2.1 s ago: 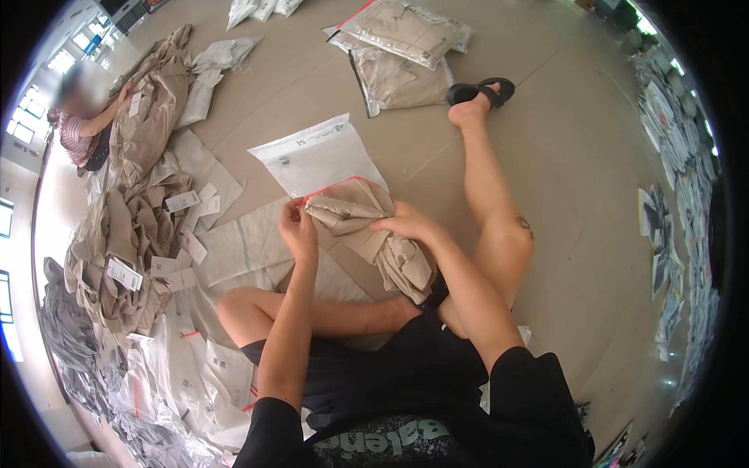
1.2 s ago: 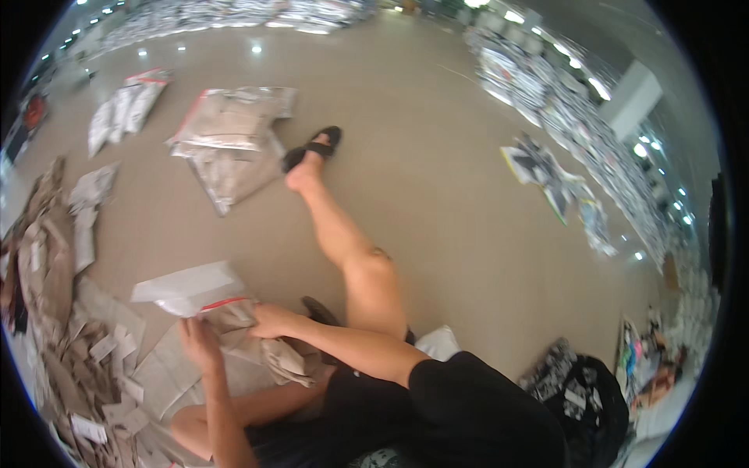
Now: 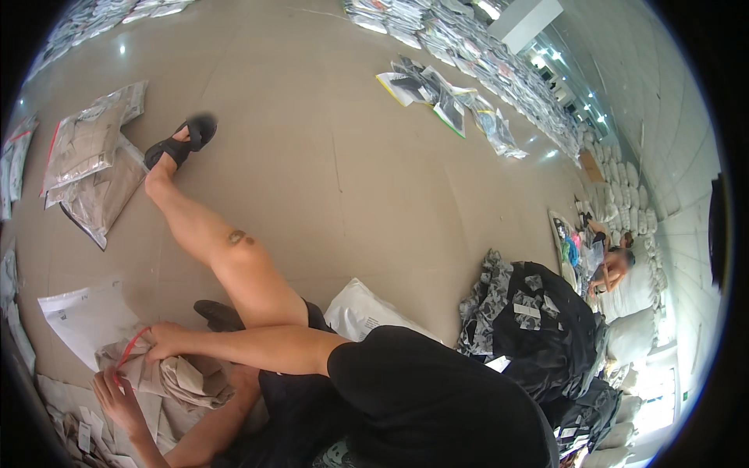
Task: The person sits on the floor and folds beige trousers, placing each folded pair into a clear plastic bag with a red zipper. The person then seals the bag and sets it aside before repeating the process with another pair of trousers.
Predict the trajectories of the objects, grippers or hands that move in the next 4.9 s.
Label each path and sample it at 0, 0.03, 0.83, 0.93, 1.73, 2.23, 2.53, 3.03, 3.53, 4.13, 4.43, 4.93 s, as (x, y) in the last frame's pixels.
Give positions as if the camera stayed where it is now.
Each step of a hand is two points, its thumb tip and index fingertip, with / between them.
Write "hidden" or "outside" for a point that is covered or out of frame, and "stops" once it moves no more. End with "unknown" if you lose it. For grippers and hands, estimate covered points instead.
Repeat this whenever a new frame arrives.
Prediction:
folded beige garment: (166, 372) (166, 372) (151, 364) (147, 362) (140, 353) (143, 343) (132, 346) (143, 339) (152, 347) (152, 338) (143, 334) (128, 353)
clear plastic bag with red zipper: (94, 322) (93, 320) (95, 305) (95, 302) (105, 322) (120, 335) (122, 335) (135, 328) (140, 335) (142, 330) (135, 330) (117, 346)
left hand: (114, 379)/(107, 367) (114, 379)/(107, 367) (114, 382)/(104, 376) (118, 388)/(112, 384) (157, 393)/(152, 394) (175, 394)/(163, 396) (178, 385)/(175, 385) (190, 388)/(189, 390) (203, 388)/(202, 390) (201, 389)/(202, 389) (192, 382)/(190, 385) (144, 402)/(149, 411)
right hand: (152, 362)/(157, 346) (152, 362)/(157, 347) (139, 352)/(138, 348) (137, 351)/(137, 347) (135, 347)/(138, 329) (141, 344)/(128, 296) (137, 344)/(117, 309) (162, 369)/(144, 352) (164, 349)/(143, 318) (190, 377)/(168, 371) (205, 361)/(189, 357) (155, 312)/(154, 309)

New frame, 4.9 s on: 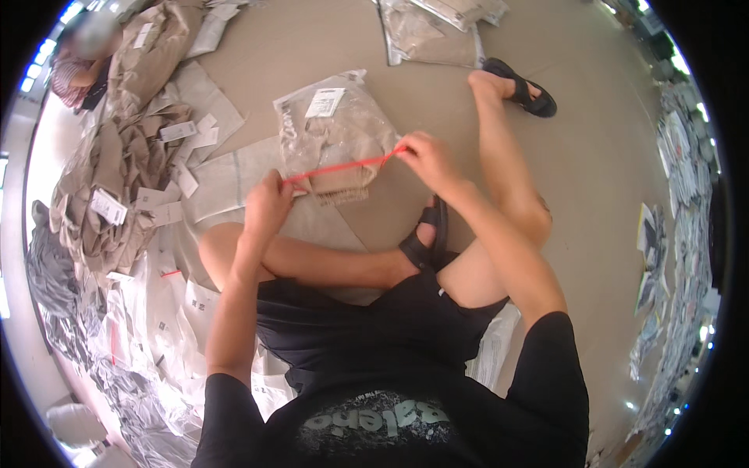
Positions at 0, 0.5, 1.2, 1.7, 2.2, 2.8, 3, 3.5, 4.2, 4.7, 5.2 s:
folded beige garment: (337, 143) (333, 130) (321, 95) (329, 109) (335, 119) (348, 163) (356, 160) (327, 169) outside stops
clear plastic bag with red zipper: (335, 129) (325, 102) (341, 112) (362, 114) (340, 125) (349, 158) (357, 157) (326, 169) outside stops
beige jacket with logo and tags: (89, 185) (89, 185) (89, 185) (89, 185) (89, 185) (89, 185) (89, 185) (89, 185) (84, 207) (83, 181) (154, 180)
left hand: (291, 181)/(283, 189) (228, 88)/(228, 88) (417, 86)/(413, 79) (300, 86)/(301, 82) (258, 186)/(261, 182) (320, 155)/(313, 165) (331, 142)/(330, 148) (263, 227)/(269, 221) (110, 208)/(106, 208) (95, 170)/(94, 169) (112, 149)/(116, 156)
right hand: (402, 152)/(404, 150) (418, 65)/(418, 66) (430, 88)/(421, 83) (431, 81)/(424, 79) (463, 77)/(441, 92) (326, 157)/(334, 127) (362, 129)/(368, 110) (356, 104)/(355, 105) (348, 167)/(339, 165) (361, 234)/(348, 211) (189, 146)/(203, 130)

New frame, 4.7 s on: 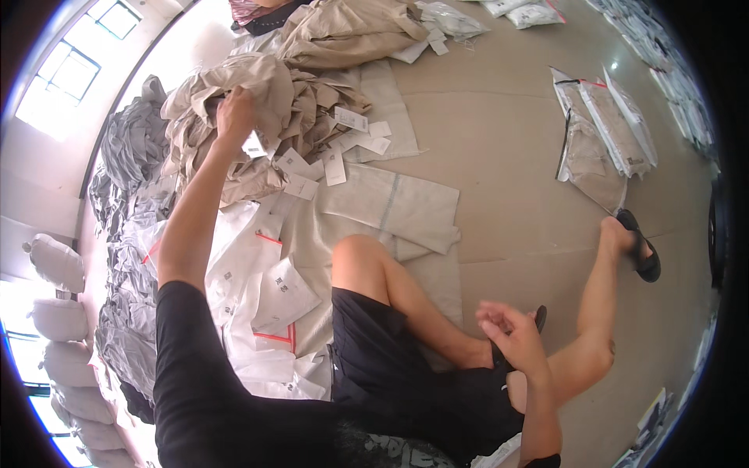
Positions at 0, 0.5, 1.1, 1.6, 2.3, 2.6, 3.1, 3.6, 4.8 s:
beige jacket with logo and tags: (234, 103) (370, 186) (539, 216) (531, 214) (503, 213) (482, 163) (489, 206) (497, 212) (479, 204)
left hand: (253, 102)/(252, 100) (351, 128)/(343, 135) (458, 291)/(449, 273) (422, 133)/(425, 116) (305, 99)/(297, 111) outside (389, 260)/(406, 224) (370, 241)/(396, 231) (361, 113)/(375, 106)
right hand: (486, 325)/(486, 301) (414, 178)/(428, 169) (576, 103)/(577, 121) (637, 137)/(620, 134) (672, 240)/(668, 214) (644, 149)/(644, 138) (537, 302)/(541, 257) (607, 262)/(599, 245) (433, 172)/(446, 156)

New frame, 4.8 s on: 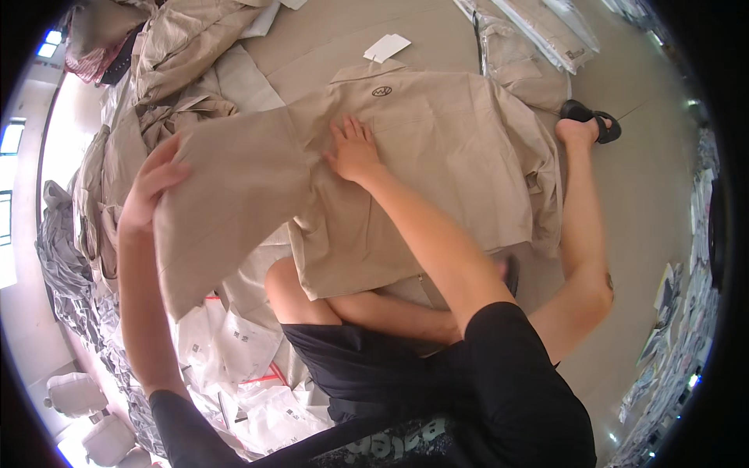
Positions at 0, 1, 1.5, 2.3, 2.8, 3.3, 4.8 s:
beige jacket with logo and tags: (392, 175) (446, 167) (448, 169) (448, 169) (423, 180) (421, 180) (406, 200)
left hand: (186, 169)/(208, 136) (436, 225)/(430, 198) (358, 114)/(351, 96) (402, 160)/(397, 133) (396, 158)/(396, 157) (400, 92)/(382, 99) (385, 193)/(371, 175)
right hand: (329, 148)/(338, 122) (543, 112)/(538, 116) (545, 125)/(534, 108) (521, 180)/(530, 158) (413, 209)/(417, 176) (504, 196)/(512, 168) (458, 257)/(458, 256)

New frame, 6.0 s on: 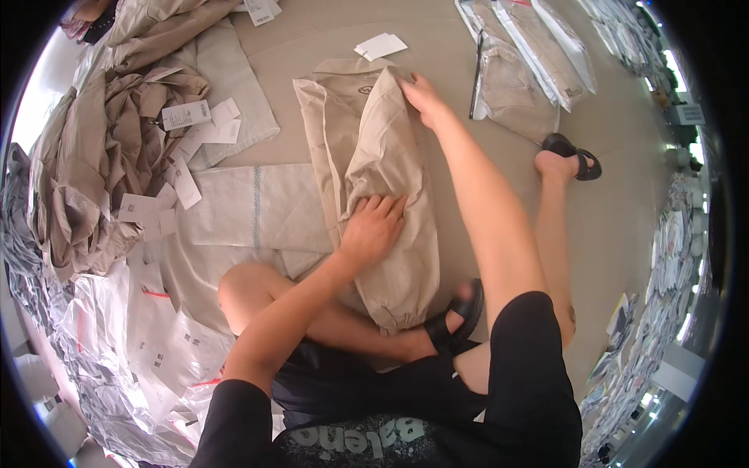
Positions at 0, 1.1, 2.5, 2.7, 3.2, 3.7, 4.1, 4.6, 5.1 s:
beige jacket with logo and tags: (372, 187) (372, 230) (379, 244) (368, 238) (366, 238) (373, 228) (385, 213) (429, 224) (417, 274)
clear plastic bag with red zipper: hidden hidden hidden hidden hidden (227, 441) (227, 441) (227, 441) (234, 425)
left hand: (402, 220)/(404, 194) (322, 216)/(322, 211) (345, 217)/(342, 213) (342, 212)/(327, 193) (336, 227)/(315, 218) (353, 238)/(329, 234) (409, 266)/(387, 249) (240, 389)/(238, 397) (255, 425)/(252, 419)
right hand: (390, 77)/(405, 80) (417, 185)/(432, 176) (342, 273)/(345, 249) (395, 256)/(427, 231) (392, 246)/(399, 231) (381, 247)/(395, 228) (383, 249)/(385, 236) (431, 236)/(439, 207) (434, 304)/(426, 245)

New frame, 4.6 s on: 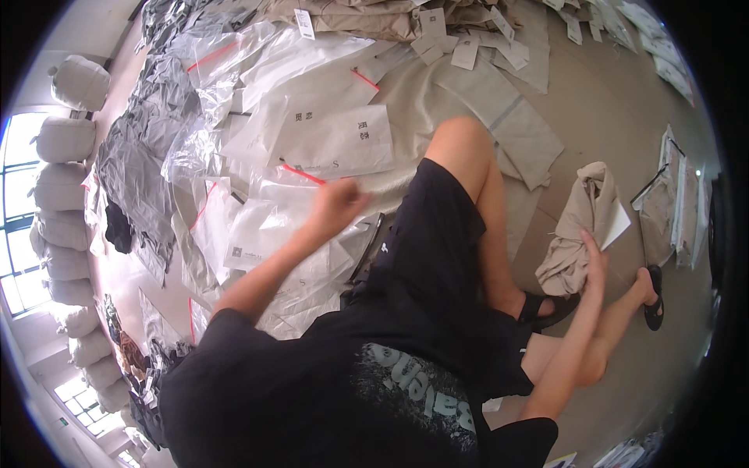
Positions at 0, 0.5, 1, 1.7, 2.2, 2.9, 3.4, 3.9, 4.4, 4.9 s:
beige jacket with logo and tags: (583, 228) (610, 214) (655, 188) (608, 142) (552, 150) (499, 154) (465, 203) (493, 189) (501, 178) (497, 172)
clear plastic bag with red zipper: (272, 238) (281, 232) (295, 222) (497, 84) (430, 136) (426, 43) (495, 121) (515, 86) (525, 97) (505, 92)
left hand: (370, 196)/(355, 200) (289, 253)/(293, 246) (326, 185)/(318, 176) (448, 96)/(462, 97) (425, 176)/(423, 156) (453, 102)/(447, 103) (457, 118)/(452, 120) (468, 108)/(466, 108) (469, 133)/(482, 128) (450, 129)/(454, 124)
right hand: (585, 232)/(591, 227) (621, 225)/(613, 209) (668, 196)/(649, 172) (615, 158)/(606, 137) (555, 166)/(552, 160) (508, 213)/(511, 142) (488, 247)/(483, 193) (507, 228)/(519, 171) (504, 204)/(531, 163) (499, 185)/(516, 162)

